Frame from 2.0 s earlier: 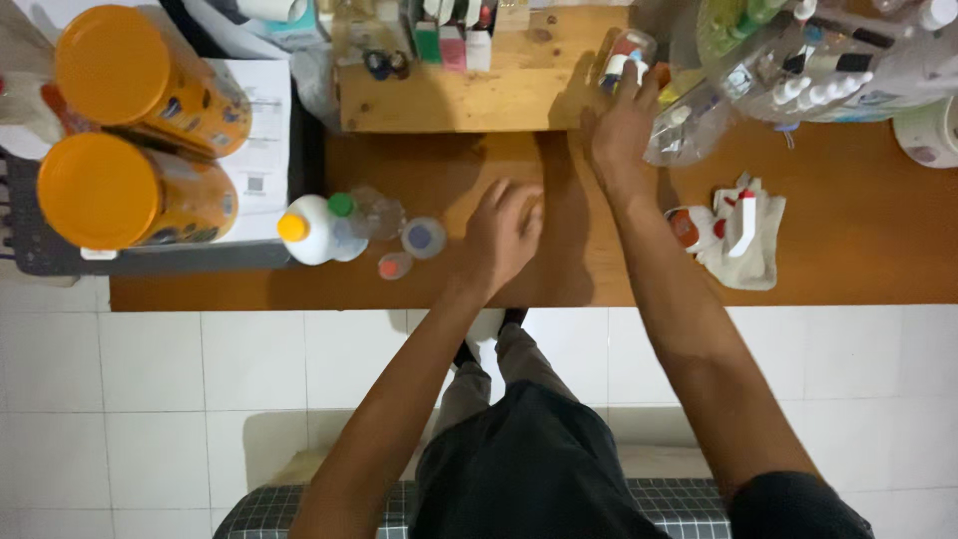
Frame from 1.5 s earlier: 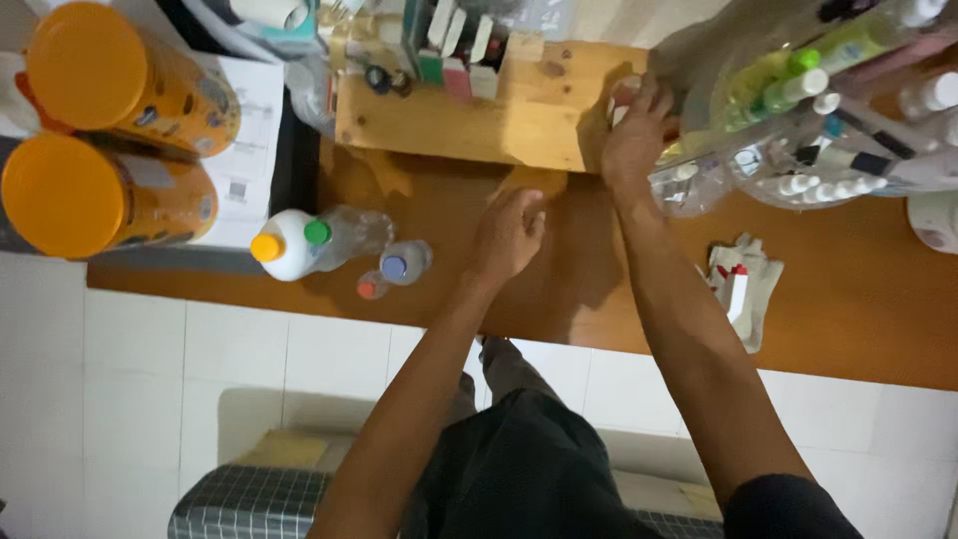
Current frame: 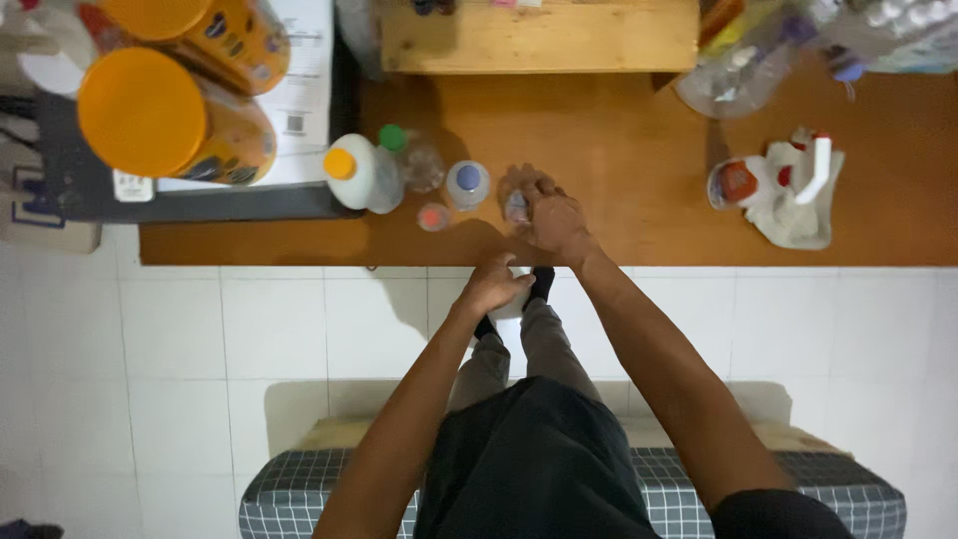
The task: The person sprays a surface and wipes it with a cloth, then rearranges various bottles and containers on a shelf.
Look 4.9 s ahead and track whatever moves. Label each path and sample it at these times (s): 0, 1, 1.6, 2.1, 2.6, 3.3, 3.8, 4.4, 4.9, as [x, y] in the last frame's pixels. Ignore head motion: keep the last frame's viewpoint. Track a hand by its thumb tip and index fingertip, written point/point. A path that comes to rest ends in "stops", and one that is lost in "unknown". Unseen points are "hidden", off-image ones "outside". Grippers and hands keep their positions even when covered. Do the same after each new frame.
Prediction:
spray bottle with white and red trigger: [766, 178] [712, 166] [582, 135] [635, 132] [561, 145] [501, 140] [480, 171] [556, 134] [577, 134]
off-white cleaning cloth: [793, 207] [760, 163] [681, 172] [699, 175] [645, 143] [518, 82] [380, 84] [538, 56] [594, 10]
left hand: [531, 282]/[508, 259] [753, 152]/[732, 121] [596, 83]/[582, 76] [670, 77]/[654, 72] [564, 85]/[547, 87] [479, 87]/[451, 92] [464, 122]/[433, 128] [560, 76]/[540, 73] [597, 79]/[567, 60]
right hand: [521, 231]/[524, 183] [734, 184]/[761, 155] [690, 181]/[699, 150] [702, 171]/[719, 146] [643, 142]/[656, 114] [522, 77]/[515, 43] [419, 110]/[384, 79] [551, 87]/[534, 50] [592, 30]/outside

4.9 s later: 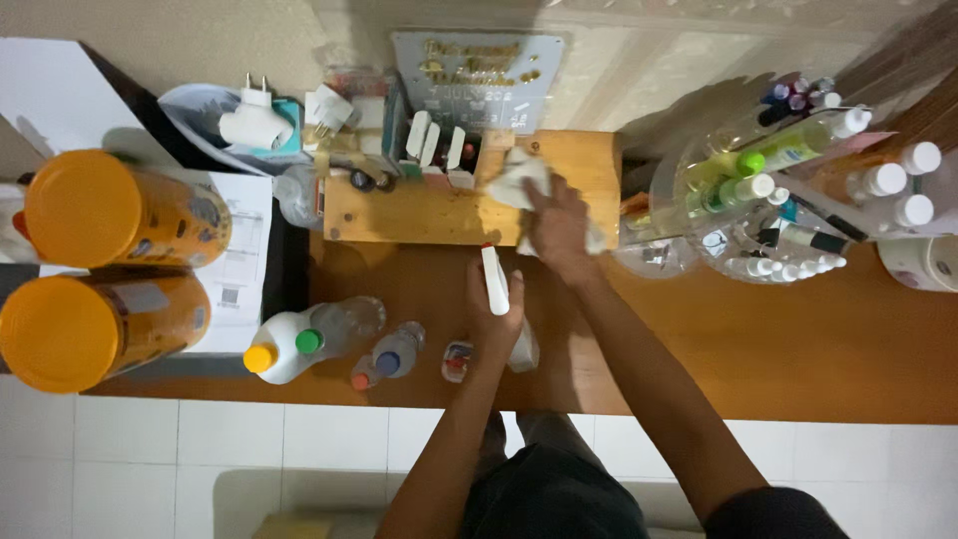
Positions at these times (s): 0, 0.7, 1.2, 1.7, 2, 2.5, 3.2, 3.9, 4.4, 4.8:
spray bottle with white and red trigger: [507, 308] [522, 302] [526, 300] [532, 297] [534, 282] [515, 266] [559, 299] [485, 288] [471, 297] [461, 289]
off-white cleaning cloth: [531, 195] [536, 208] [594, 169] [587, 199] [595, 261] [581, 266] [622, 296] [519, 188] [501, 184] [498, 183]
left hand: [520, 274]/[495, 253] [536, 267]/[517, 249] [539, 267]/[518, 244] [550, 262]/[528, 233] [553, 248]/[537, 236] [527, 229]/[514, 220] [586, 272]/[576, 247] [498, 256]/[481, 228] [486, 264]/[471, 238] [475, 252]/[455, 223]
right hand: [529, 212]/[532, 176] [546, 219]/[533, 190] [575, 173]/[592, 152] [580, 213]/[598, 186] [602, 263]/[616, 233] [593, 257]/[604, 230] [630, 288]/[630, 264] [497, 213]/[494, 182] [462, 189]/[461, 164] [475, 193]/[471, 165]

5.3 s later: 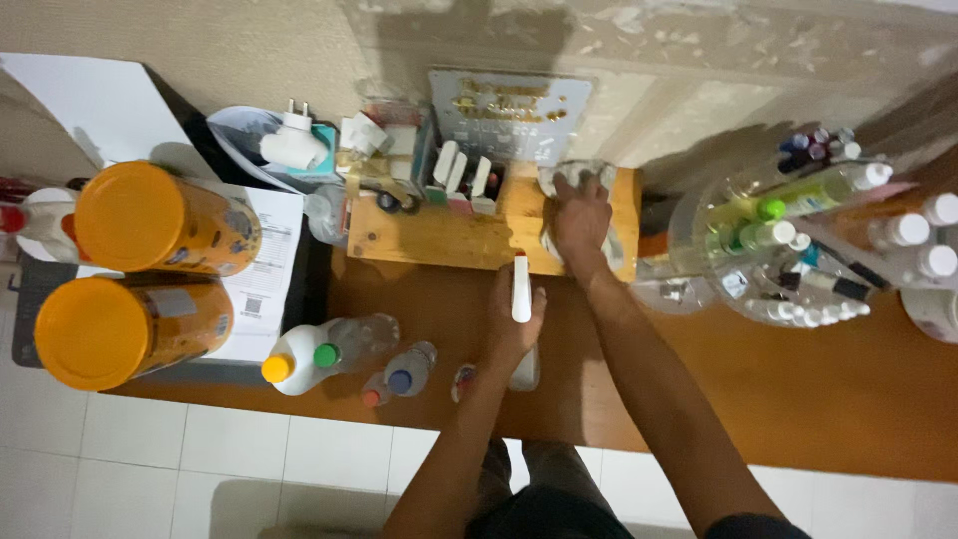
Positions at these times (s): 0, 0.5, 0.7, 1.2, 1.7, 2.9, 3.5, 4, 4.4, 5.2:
spray bottle with white and red trigger: [522, 322] [535, 326] [537, 328] [540, 324] [554, 337] [515, 372] [476, 388] [451, 396] [491, 381] [581, 387]
off-white cleaning cloth: [579, 202] [598, 210] [612, 207] [597, 249] [618, 259] [562, 266] [433, 287] [362, 308] [496, 300] [603, 350]
left hand: [540, 290]/[526, 268] [553, 296]/[543, 273] [554, 300]/[541, 276] [556, 294]/[548, 270] [574, 313]/[563, 294] [531, 336]/[519, 323] [493, 354]/[473, 336] [466, 359]/[451, 347] [504, 344]/[489, 329] [595, 368]/[582, 334]
right hand: [554, 204]/[560, 181] [584, 207]/[597, 188] [607, 208]/[625, 182] [575, 257]/[593, 233] [607, 259]/[623, 243] [573, 286]/[565, 260] [460, 299]/[434, 289] [385, 305]/[364, 310] [517, 303]/[485, 300] [600, 354]/[595, 327]

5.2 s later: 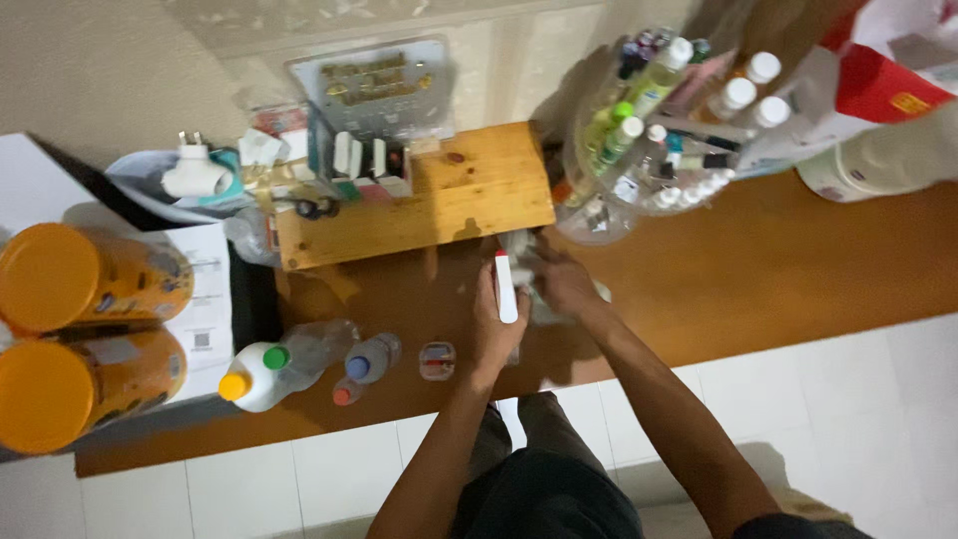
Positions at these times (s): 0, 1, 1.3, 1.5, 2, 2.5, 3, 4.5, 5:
spray bottle with white and red trigger: [507, 305] [728, 262] [736, 252] [711, 260] [742, 249] stops
off-white cleaning cloth: [534, 274] [772, 264] stops
clear water bottle with blue cap: [371, 358] [371, 358] [371, 358] [371, 358] [371, 358] [396, 334] [427, 311] [555, 93] [543, 102]
left hand: [522, 288]/[502, 260] [732, 258]/[710, 237] [732, 246]/[712, 225] [721, 252]/[693, 233] [580, 303]/[570, 302] [351, 372]/[364, 386] [373, 327]/[369, 322] [543, 133]/[527, 115] [510, 160]/[494, 143]
right hand: [537, 281]/[526, 258] [794, 259]/[786, 257] [721, 273]/[716, 273] [698, 285]/[694, 279] [591, 319]/[591, 316] [407, 352]/[392, 332] [450, 339]/[427, 311] [571, 58]/[591, 38] [554, 67]/[577, 50]

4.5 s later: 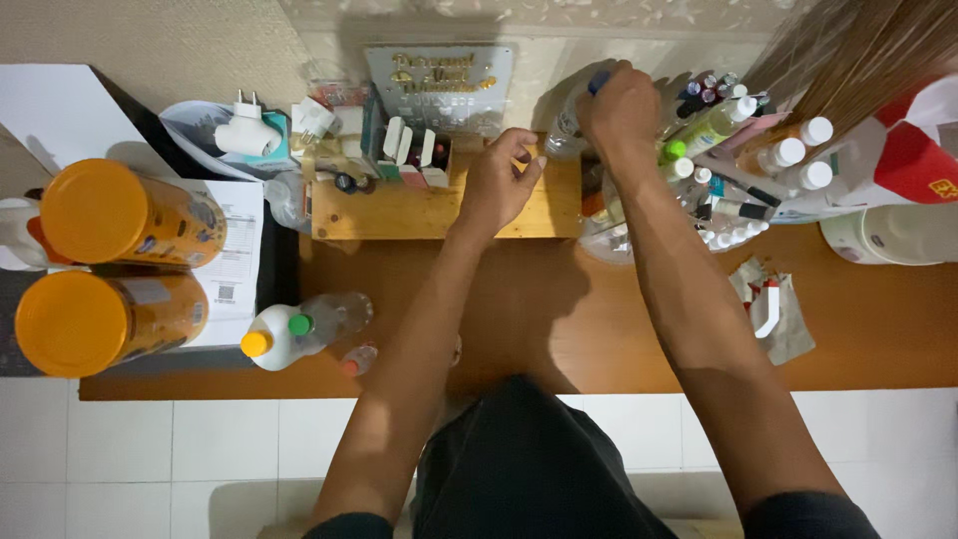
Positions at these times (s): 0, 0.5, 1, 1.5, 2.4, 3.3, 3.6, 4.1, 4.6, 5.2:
small clear plastic container: [455, 352] [455, 352] [455, 352] [455, 352] [455, 352] [455, 352] [434, 359] [462, 318] [531, 189] [539, 198]
clear water bottle with blue cap: [575, 120] [559, 129] [591, 132] stops
small clear bottle with red cap: [359, 361] [359, 361] [354, 367] [349, 373] [556, 143] [563, 119] stops
left hand: [543, 161]/[531, 140] [502, 183]/[489, 162] [367, 356]/[360, 349] [337, 404]/[335, 397] [518, 219]/[516, 204] [449, 289]/[446, 280] [416, 337]/[414, 328] [430, 335]/[431, 324] [500, 252]/[492, 233] [542, 228]/[501, 181]
right hand: [588, 91]/[613, 75] [567, 97]/[595, 85] [373, 337]/[368, 327] [351, 393]/[351, 375] [567, 136]/[561, 124] [497, 314]/[496, 306] [436, 382]/[451, 334] [457, 333]/[467, 305] [532, 182]/[548, 166] [561, 191]/[548, 194]

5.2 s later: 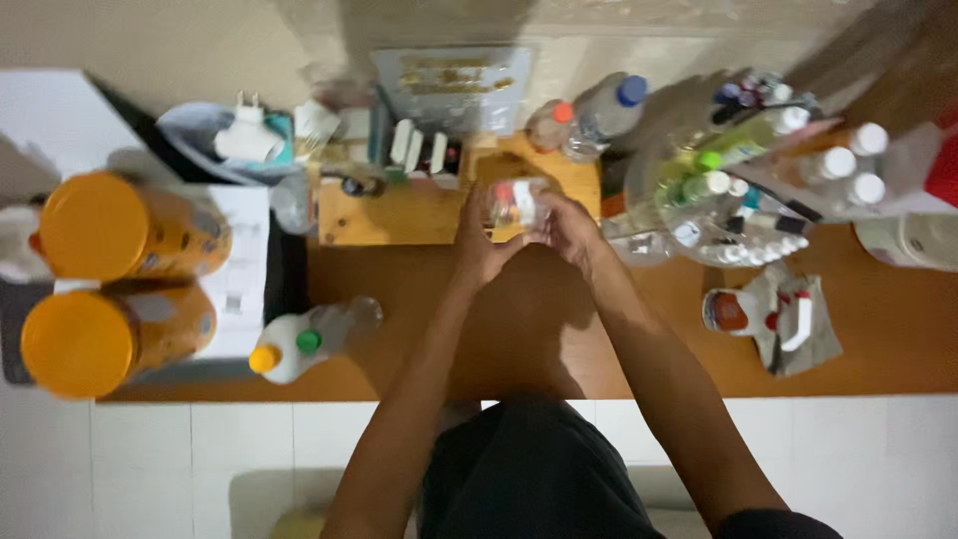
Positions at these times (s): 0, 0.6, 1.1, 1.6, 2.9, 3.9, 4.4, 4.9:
small clear plastic container: [516, 202] [607, 335] [624, 322] [646, 311] hidden hidden [589, 285] [588, 299]
off-white cleaning cloth: [796, 329] [796, 329] [757, 283] [835, 308] [537, 294] [574, 273] [619, 265] [603, 295]
left hand: [521, 233]/[476, 185] [597, 312]/[615, 313] [629, 314]/[641, 311] [646, 295]/[664, 295] [552, 277]/[566, 266] [554, 264]/[566, 253] [589, 290]/[595, 262] [620, 320]/[601, 286]
right hand: [541, 194]/[529, 196] [637, 337]/[621, 313] [768, 295]/[828, 269] [873, 313]/[860, 293] [544, 327]/[567, 280] [582, 288]/[602, 266] [641, 280]/[623, 264] [608, 298]/[589, 292]

